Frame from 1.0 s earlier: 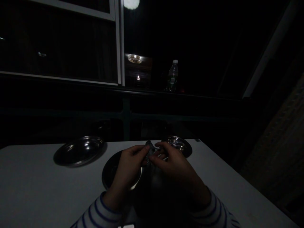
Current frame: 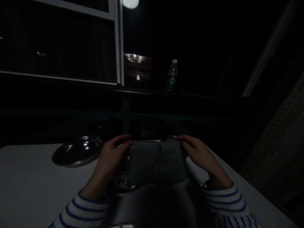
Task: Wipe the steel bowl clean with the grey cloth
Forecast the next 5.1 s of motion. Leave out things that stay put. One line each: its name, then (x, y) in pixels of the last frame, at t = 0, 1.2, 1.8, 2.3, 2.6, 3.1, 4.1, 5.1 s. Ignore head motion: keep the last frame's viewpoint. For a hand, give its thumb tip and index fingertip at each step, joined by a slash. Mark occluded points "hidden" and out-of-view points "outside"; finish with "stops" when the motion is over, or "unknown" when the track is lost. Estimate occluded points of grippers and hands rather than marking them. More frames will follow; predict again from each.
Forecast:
grey cloth: (157, 162) (164, 161) (171, 168) (158, 165) (149, 161) (158, 164) (163, 154) (149, 154)
steel bowl: (123, 172) (123, 172) (123, 172) (123, 172) (123, 172) (123, 172) (124, 172) (123, 162)
left hand: (134, 141)/(132, 137) (142, 146)/(144, 146) (170, 178)/(173, 166) (151, 151)/(153, 158) (145, 147)/(151, 151) (149, 149)/(153, 149) (137, 177)/(137, 180) (126, 151)/(128, 153)
right hand: (181, 142)/(172, 139) (184, 134)/(182, 137) (176, 141)/(171, 142) (177, 150)/(172, 149) (161, 179)/(152, 173) (165, 152)/(164, 154) (165, 141)/(161, 139) (153, 148)/(150, 143)

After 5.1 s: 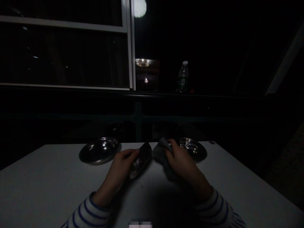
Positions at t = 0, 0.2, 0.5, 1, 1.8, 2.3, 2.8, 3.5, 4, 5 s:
grey cloth: (164, 155) (160, 154) (152, 153) (153, 155) (148, 155) (150, 157) (149, 159) (148, 157) (151, 157) (147, 161)
steel bowl: (140, 161) (143, 161) (140, 160) (140, 160) (138, 161) (139, 159) (138, 154) (139, 159) (138, 157) (137, 155)
left hand: (142, 151)/(144, 153) (141, 148)/(143, 151) (138, 146)/(142, 148) (134, 147)/(139, 149) (134, 147)/(138, 147) (133, 148)/(137, 148) (132, 146)/(136, 147) (132, 146)/(138, 149) (130, 145)/(137, 147) (129, 144)/(133, 148)
right hand: (167, 150)/(164, 144) (162, 153)/(158, 146) (148, 163)/(147, 147) (142, 173)/(136, 162) (140, 170)/(135, 157) (137, 174)/(132, 161) (137, 177)/(131, 168) (139, 175)/(133, 163) (143, 178)/(136, 165) (141, 183)/(135, 172)

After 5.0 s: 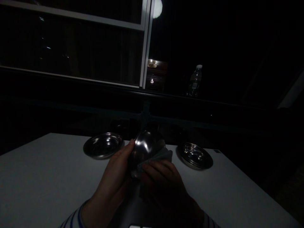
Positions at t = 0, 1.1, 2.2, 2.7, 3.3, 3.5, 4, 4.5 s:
grey cloth: (157, 162) (162, 160) (160, 162) (161, 161) (158, 161) (158, 162) (165, 162) (164, 161)
steel bowl: (147, 155) (151, 161) (155, 163) (155, 164) (157, 165) (156, 165) (155, 163) (155, 161)
left hand: (140, 142)/(143, 146) (145, 147)/(149, 151) (149, 152)/(151, 159) (151, 151)/(153, 157) (154, 152)/(155, 157) (152, 151)/(154, 158) (151, 151)/(152, 157) (150, 151)/(152, 154)
right hand: (150, 184)/(144, 172) (153, 180)/(148, 167) (151, 176)/(147, 162) (152, 175)/(147, 165) (157, 170)/(153, 158) (153, 176)/(149, 167) (148, 183)/(144, 175) (147, 183)/(143, 173)

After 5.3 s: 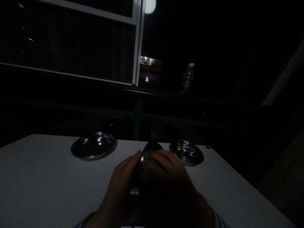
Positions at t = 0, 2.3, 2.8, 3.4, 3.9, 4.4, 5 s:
steel bowl: (146, 167) (141, 161) (141, 157) (141, 161) (140, 160) (141, 160) (145, 161)
left hand: (144, 153)/(146, 160) (139, 150)/(142, 153) (134, 145)/(140, 147) (135, 147)/(142, 147) (134, 145)/(140, 151) (132, 144)/(139, 151) (140, 150)/(146, 156)
right hand: (149, 172)/(144, 162) (138, 182)/(133, 170) (135, 186)/(127, 176) (144, 179)/(138, 170) (144, 185)/(138, 176) (143, 190)/(136, 180) (154, 169)/(149, 159)

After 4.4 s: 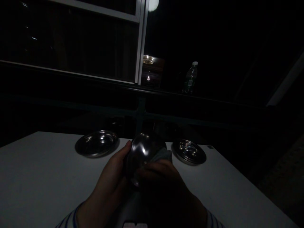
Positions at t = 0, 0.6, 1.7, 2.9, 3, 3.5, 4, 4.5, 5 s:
steel bowl: (145, 158) (149, 159) (153, 163) (155, 161) (155, 160) (157, 161) (158, 159) stops
left hand: (136, 142)/(143, 149) (144, 148)/(150, 154) (153, 153)/(155, 159) (154, 156)/(159, 155) (154, 156)/(159, 154) (156, 159)/(163, 160) (154, 158)/(161, 155) stops
right hand: (148, 187)/(140, 177) (158, 167)/(152, 157) (156, 171)/(151, 161) (159, 165)/(155, 154) (159, 166)/(154, 155) (159, 167)/(153, 158) (159, 171)/(151, 163) (160, 169)/(154, 161) (160, 168)/(153, 158)

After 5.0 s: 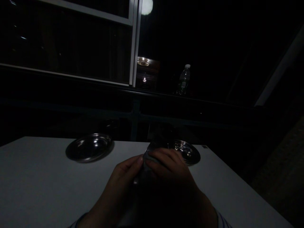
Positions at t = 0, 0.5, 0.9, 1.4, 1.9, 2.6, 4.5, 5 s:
grey cloth: (151, 161) (150, 161) (146, 165) (150, 165) (151, 162) (154, 162) (148, 167) (152, 166)
steel bowl: (150, 160) (148, 160) (146, 159) (148, 158) (149, 159) (149, 166) hidden (139, 164)
left hand: (147, 160)/(153, 157) (144, 157)/(151, 154) (141, 155)/(146, 153) (141, 155)/(146, 158) (143, 156)/(148, 155) (147, 162)/(155, 165) unknown
right hand: (153, 171)/(146, 161) (156, 167)/(150, 156) (147, 179)/(142, 169) (153, 175)/(146, 166) (154, 172)/(148, 163) (156, 169)/(150, 159) (133, 189)/(128, 177) (141, 183)/(136, 170)

